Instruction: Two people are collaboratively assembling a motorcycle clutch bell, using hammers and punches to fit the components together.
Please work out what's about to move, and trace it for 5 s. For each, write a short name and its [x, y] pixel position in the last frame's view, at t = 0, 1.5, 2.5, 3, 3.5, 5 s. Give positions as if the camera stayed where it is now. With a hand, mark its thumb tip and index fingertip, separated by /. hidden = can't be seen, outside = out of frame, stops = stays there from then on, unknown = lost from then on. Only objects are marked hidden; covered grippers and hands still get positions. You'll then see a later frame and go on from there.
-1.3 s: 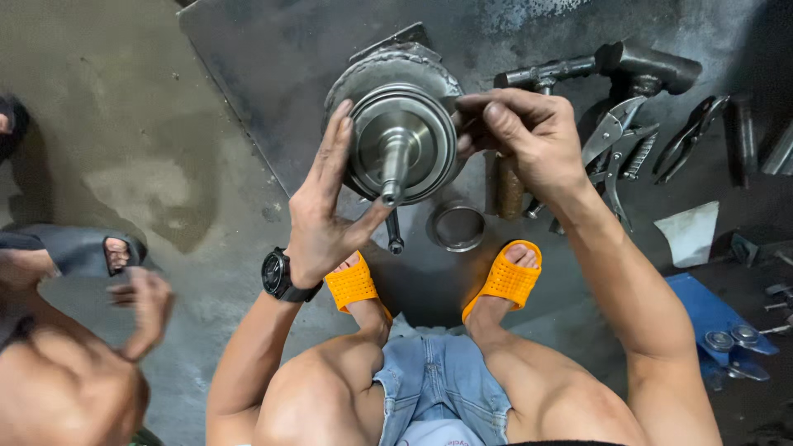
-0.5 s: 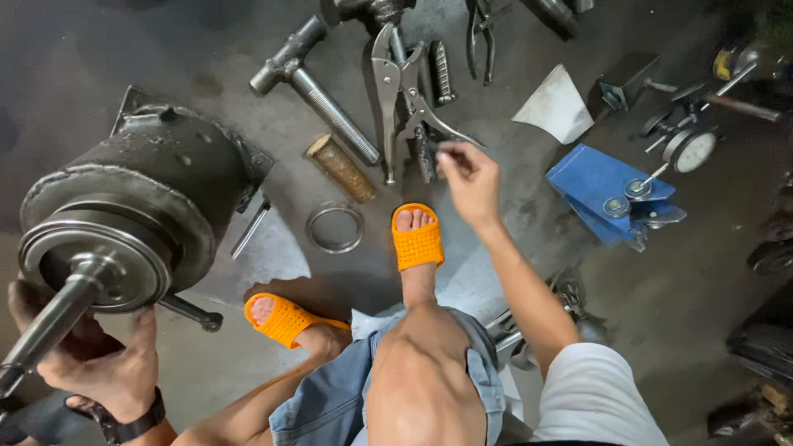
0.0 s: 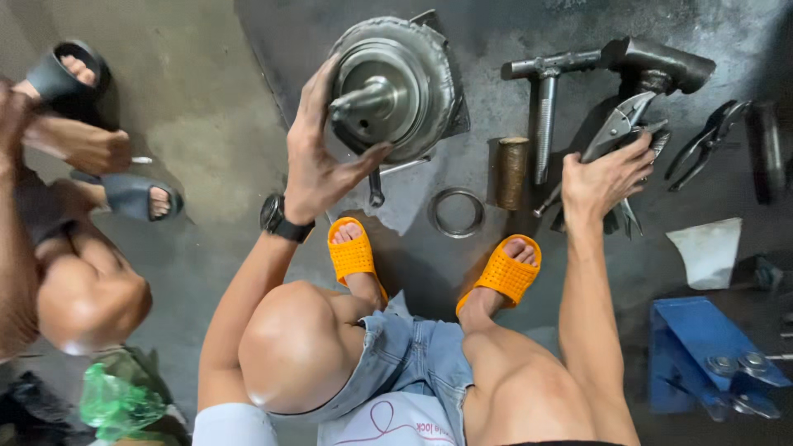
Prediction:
silver locking pliers: [616, 134] [488, 143] [497, 144] [497, 145] [508, 147] [508, 147]
thin steel punch: [404, 165] hidden hidden hidden hidden [275, 214]
left hand: [387, 140]/[333, 63] [405, 146]/[339, 56] [406, 146]/[343, 57] [404, 147]/[342, 56] [396, 136]/[349, 73] [290, 219]/[286, 213]
right hand: [578, 159]/[644, 136] [512, 175]/[489, 135] [515, 165]/[517, 156] [506, 170]/[534, 158] [711, 211]/[708, 194] [521, 180]/[538, 170]

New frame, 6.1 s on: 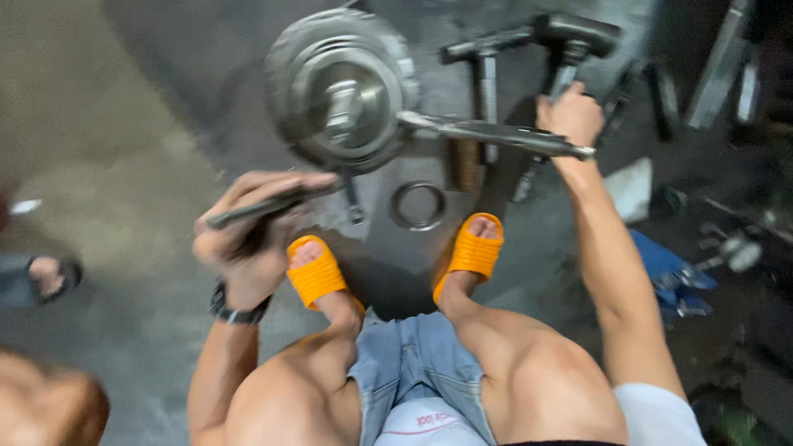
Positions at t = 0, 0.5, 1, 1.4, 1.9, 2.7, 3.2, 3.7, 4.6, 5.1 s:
small welded steel hammer: [487, 59] [487, 59] [482, 55] [509, 84] [546, 206] [559, 247] outside [583, 147] [609, 69] [587, 75]
thin steel punch: [270, 204] [195, 232] [239, 243] [217, 236] [334, 229] [376, 163] [368, 164] [361, 164] [402, 94] [401, 74]
left hand: [298, 204]/[299, 186] [128, 278]/[207, 214] [285, 235]/[272, 222] [254, 227]/[247, 216] [318, 224]/[350, 197] [369, 167]/[369, 151] [362, 161]/[371, 153] [349, 160]/[359, 146] [409, 88]/[395, 83] [414, 88]/[395, 74]
right hand: [544, 98]/[572, 99] [647, 107]/[649, 110] [480, 96]/[498, 82] [514, 125]/[529, 104] [536, 222]/[560, 217] [551, 258]/[562, 223] [448, 308]/[450, 214] [592, 174]/[632, 53] [627, 113]/[646, 37] [603, 129]/[623, 49]

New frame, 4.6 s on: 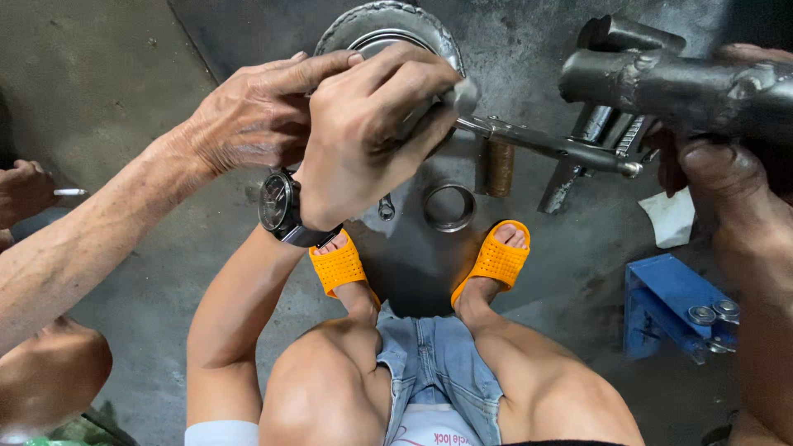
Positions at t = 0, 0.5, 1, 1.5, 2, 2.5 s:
small welded steel hammer: [688, 93] [670, 98] [617, 104] [666, 68] [680, 61] [688, 58]
thin steel punch: [458, 99] [459, 79] [456, 86] [452, 94] [382, 263] [442, 172]
left hand: [466, 94]/[452, 87] [470, 94]/[453, 78] [425, 104]/[432, 123] [447, 93]/[440, 102] [377, 260]/[427, 225] [420, 172]/[439, 156]
right hand: [694, 139]/[726, 59] [667, 154]/[699, 70] [575, 164]/[610, 24] [619, 151]/[585, 138] unknown

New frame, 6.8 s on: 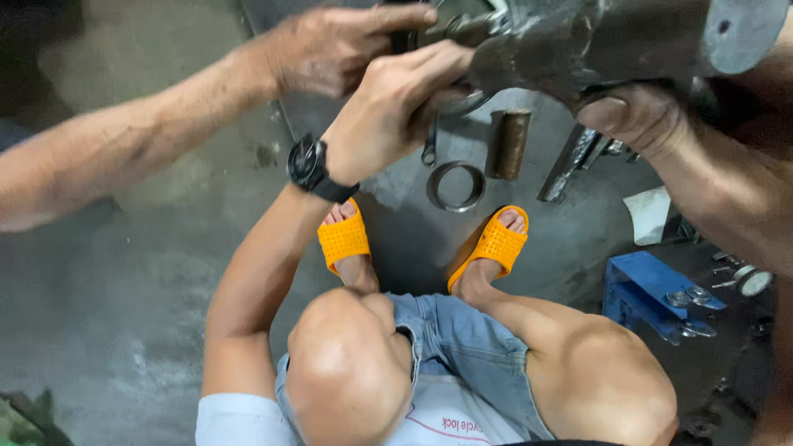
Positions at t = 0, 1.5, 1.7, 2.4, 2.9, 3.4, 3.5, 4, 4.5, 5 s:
silver locking pliers: hidden [581, 99] [581, 99] [581, 99] [581, 99] [581, 99] [581, 99] [581, 99] [596, 116] [536, 106]
small welded steel hammer: [619, 47] [667, 45] [659, 57] [640, 85] [629, 102] [553, 56] stops
thin steel punch: hidden hidden [503, 19] [247, 103] [398, 180] [410, 171] stops
left hand: [464, 83]/[480, 76] [556, 21]/[539, 15] outside/[528, 11] [450, 48]/[469, 18] [397, 203]/[395, 198] [380, 176]/[383, 168] [373, 160]/[378, 153] [382, 134]/[381, 124] [597, 129]/[617, 104] [587, 112]/[589, 104]
right hand: [590, 99]/[564, 37] [672, 109]/[653, 122] unknown

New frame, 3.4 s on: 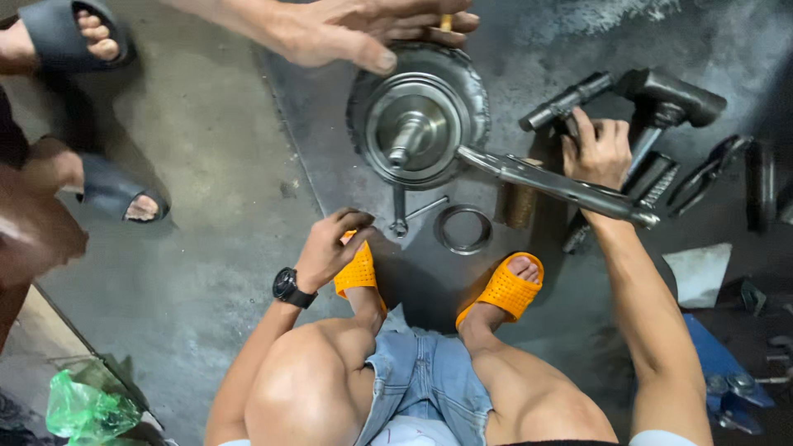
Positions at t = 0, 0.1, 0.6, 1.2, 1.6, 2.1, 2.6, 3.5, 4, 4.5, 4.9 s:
silver locking pliers: [558, 186] [558, 186] [558, 186] [581, 194] [530, 167] [528, 162] [549, 182] [687, 161] [696, 150] stops
steel ring: [463, 229] [463, 229] [463, 229] [463, 229] [463, 229] [463, 229] [463, 229] [463, 229] [466, 222] [485, 241] [411, 146]
left hand: [371, 227]/[374, 219] [358, 216]/[362, 211] [357, 201]/[356, 192] [567, 219]/[594, 193] [585, 181]/[588, 173] [579, 179]/[587, 174] [626, 224]/[641, 207] [397, 283]/[381, 275] [406, 252]/[408, 245] [332, 202]/[338, 199] [331, 189]/[334, 178]
right hand: [567, 135]/[576, 110] [568, 135]/[579, 107] [596, 141]/[595, 127] [634, 196]/[603, 178] [622, 181]/[604, 187] [622, 180]/[605, 181] [593, 177]/[581, 164] [715, 181]/[728, 171] [453, 249]/[448, 213] [433, 285]/[565, 195] [395, 196]/[454, 78]

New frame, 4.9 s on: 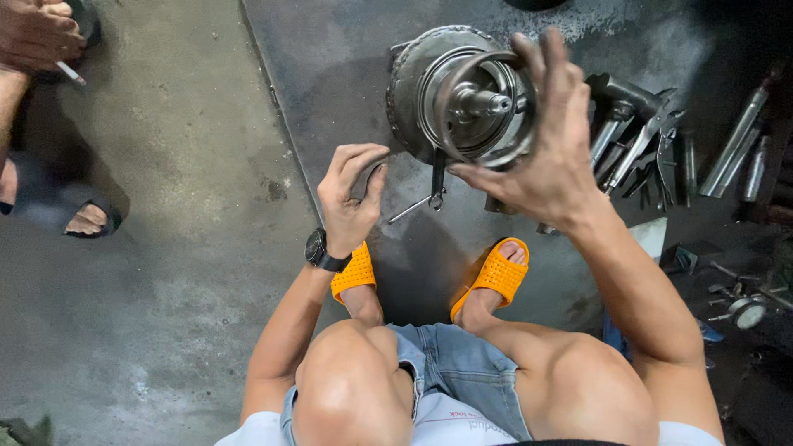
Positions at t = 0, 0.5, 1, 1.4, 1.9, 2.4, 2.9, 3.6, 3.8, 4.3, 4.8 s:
steel ring: [487, 109] [467, 100] [474, 98] [475, 95] [483, 90] [488, 92] [474, 107] [469, 110] [465, 102] stops
thick brass cylinder: [499, 202] [499, 202] [499, 202] [499, 202] [499, 202] [499, 202] [525, 184] [585, 177] [564, 181] [702, 118] [598, 26]
left hand: [382, 164]/[386, 152] [398, 135]/[398, 118] [479, 162]/[449, 47] [471, 167]/[444, 39] [480, 154]/[465, 41] [484, 162]/[465, 34] [482, 174]/[457, 36] [477, 165]/[474, 48] [478, 161]/[472, 46] [489, 174]/[455, 31] [480, 162]/[462, 46]
right hand: [451, 166]/[556, 36] [437, 174]/[510, 36] [490, 159]/[528, 77] [548, 154]/[568, 115] [543, 168]/[550, 146] [556, 161]/[558, 146] [513, 184]/[526, 179] [542, 194]/[585, 141] [524, 195]/[575, 146] [644, 122]/[715, 80] [559, 50]/[618, 43]

